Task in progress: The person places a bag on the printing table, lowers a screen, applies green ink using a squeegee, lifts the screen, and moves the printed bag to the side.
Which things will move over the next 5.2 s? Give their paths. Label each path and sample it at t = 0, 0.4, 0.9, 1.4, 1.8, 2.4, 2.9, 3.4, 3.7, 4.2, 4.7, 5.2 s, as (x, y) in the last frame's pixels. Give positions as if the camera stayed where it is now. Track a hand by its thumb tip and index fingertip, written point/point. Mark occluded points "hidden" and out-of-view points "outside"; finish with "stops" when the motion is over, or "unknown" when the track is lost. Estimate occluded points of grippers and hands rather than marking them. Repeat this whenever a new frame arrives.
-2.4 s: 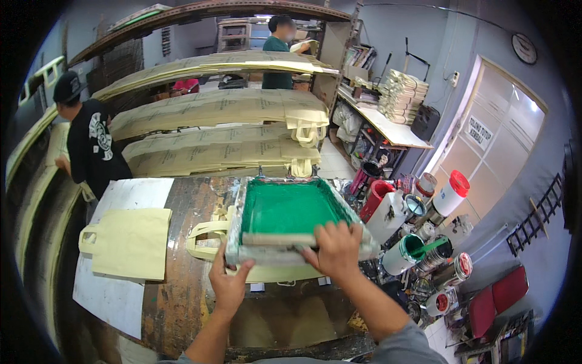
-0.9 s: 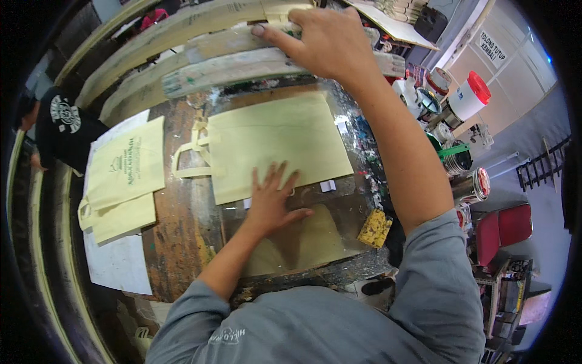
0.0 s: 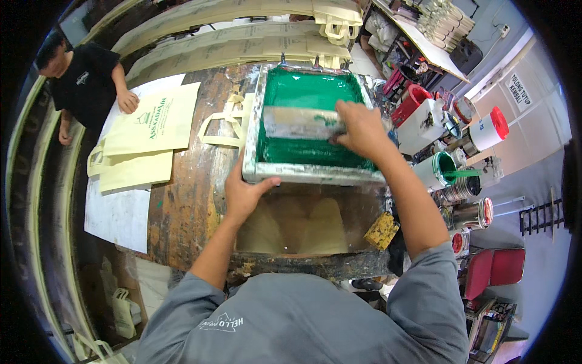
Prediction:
screen printing frame with green ink: (311, 124) (313, 127) (313, 127) (313, 127) (313, 127) (316, 109) (303, 73) (316, 67) (321, 72) (325, 70) (314, 78) (300, 74)
wooden squeegee: (320, 122) (316, 148) (312, 80) (316, 108) (315, 162) (323, 143) (316, 40) (323, 35) (336, 41) (342, 42) (328, 52) (320, 46)
pale yellow tote bag: (247, 123) (247, 123) (247, 123) (247, 123) (247, 123) (247, 123) (306, 132) (143, 139) (102, 150) (88, 166) stops
pale yellow tote bag: (136, 169) (136, 169) (136, 169) (136, 169) (136, 169) (136, 169) (136, 169) (136, 169) (136, 169) (159, 151) (150, 153) (211, 136)
left hand: (278, 179)/(249, 147) (278, 200)/(246, 164) (290, 142)/(264, 103) (308, 113)/(285, 105) (310, 170)/(286, 156) (273, 166)/(244, 139) (254, 148)/(241, 141) (104, 180)/(98, 181) (128, 187)/(113, 177) (157, 181)/(153, 169) (155, 179)/(156, 166) (237, 161)/(241, 150)
right hand: (337, 140)/(342, 115) (330, 155)/(333, 139) (327, 92)/(324, 72) (328, 118)/(327, 101) (331, 171)/(330, 156) (332, 157)/(341, 137) (341, 42)/(367, 43) (350, 34)/(373, 33) (363, 45)/(380, 39) (372, 48)/(387, 37) (352, 59)/(371, 48) (334, 48)/(361, 44)

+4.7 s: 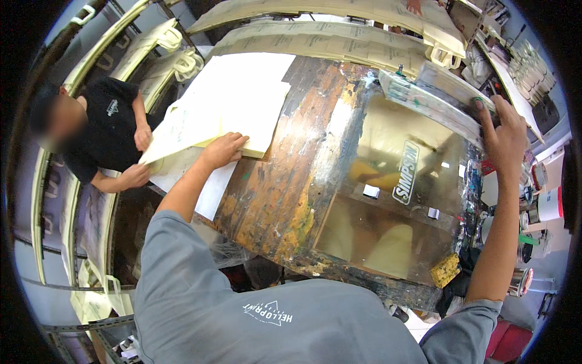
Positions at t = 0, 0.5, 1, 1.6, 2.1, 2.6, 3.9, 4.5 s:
screen printing frame with green ink: (433, 105) (426, 98) (446, 105) (442, 96) (421, 152) (421, 153) (421, 153) (447, 123)
wooden squeegee: (459, 89) (458, 83) (470, 88) (467, 82) (424, 175) (424, 109) (415, 183) (460, 99)
pale yellow tote bag: (246, 123) (319, 127) (409, 154) (412, 158) (365, 131) stops
left hand: (242, 150)/(247, 138) (341, 160)/(347, 151) (422, 223)/(427, 189) (424, 205)/(416, 160) (369, 207)/(348, 165) (362, 213)/(343, 168) (387, 204)/(383, 154) (367, 151)/(346, 130)
right hand: (480, 105)/(493, 99) (471, 91)/(488, 94) (479, 80)/(490, 99) (469, 79)/(487, 98) (434, 194)/(444, 171) (431, 123)/(435, 108) (419, 198)/(427, 183) (467, 109)/(485, 115)

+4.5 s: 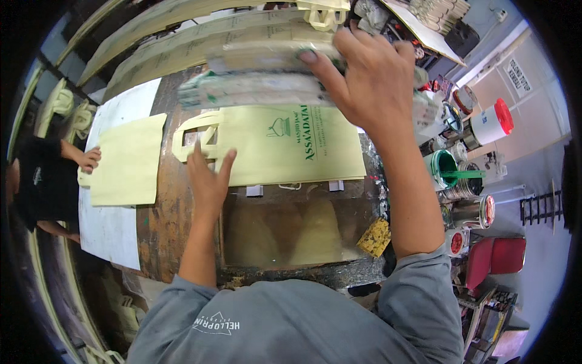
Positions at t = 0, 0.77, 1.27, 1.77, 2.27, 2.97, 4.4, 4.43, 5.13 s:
screen printing frame with green ink: (296, 91) (306, 77) (301, 58) (291, 68) (294, 128) (294, 128) (291, 74) (290, 71) (296, 53)
wooden squeegee: (293, 56) (301, 44) (295, 29) (289, 33) (304, 165) (298, 78) (288, 40) (289, 37) (286, 19)
pale yellow tote bag: (289, 146) (241, 133) (167, 146) (167, 146) (167, 146) (167, 146) hidden hidden hidden
pale yellow tote bag: hidden (345, 151) (299, 132) (225, 146) (225, 146) (225, 146) (225, 146) (295, 135) (195, 225)
left hand: (232, 154)/(207, 141) (147, 134)/(146, 136) (327, 217)/(321, 169) (294, 166)/(260, 125) (265, 206)/(229, 171) (288, 97)/(266, 64) (245, 174)/(241, 155) (242, 181)/(243, 167) (154, 216)/(153, 211)
right hand: (303, 66)/(342, 59) (296, 37)/(338, 34) (293, 10)/(344, 35) (298, 40)/(343, 47) (320, 177)/(321, 155) (310, 85)/(306, 65) (289, 42)/(338, 43) (287, 33)/(338, 39) (299, 22)/(340, 21)

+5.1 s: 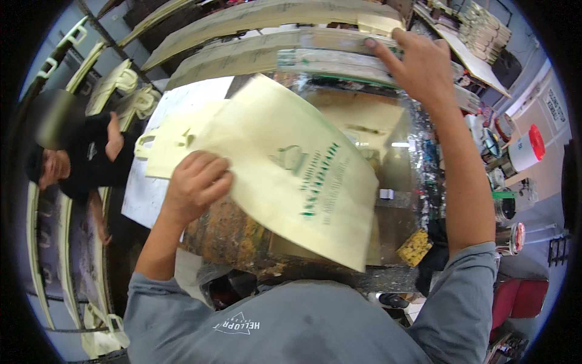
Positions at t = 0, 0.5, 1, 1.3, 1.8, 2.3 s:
screen printing frame with green ink: (364, 71) (359, 84) (366, 77) (368, 72) (349, 68) (352, 74)
wooden squeegee: (359, 42) (369, 57) (363, 53) (358, 47) (351, 37) (358, 52)
pale yellow tote bag: (293, 168) (196, 188) (186, 186) (186, 186) (186, 186) hidden
pale yellow tote bag: (207, 123) (207, 123) (340, 132) (356, 139) (342, 144) (337, 147)
left hand: (224, 184)/(225, 178) (152, 201)/(157, 188) (380, 212)/(380, 169) (403, 221)/(397, 176) (390, 190)/(374, 147) (366, 158)/(331, 116)
right hand: (371, 46)/(399, 47) (374, 64)/(399, 59) (369, 49)/(405, 70) (352, 24)/(401, 58) (373, 50)/(400, 47) (377, 62)/(397, 51)

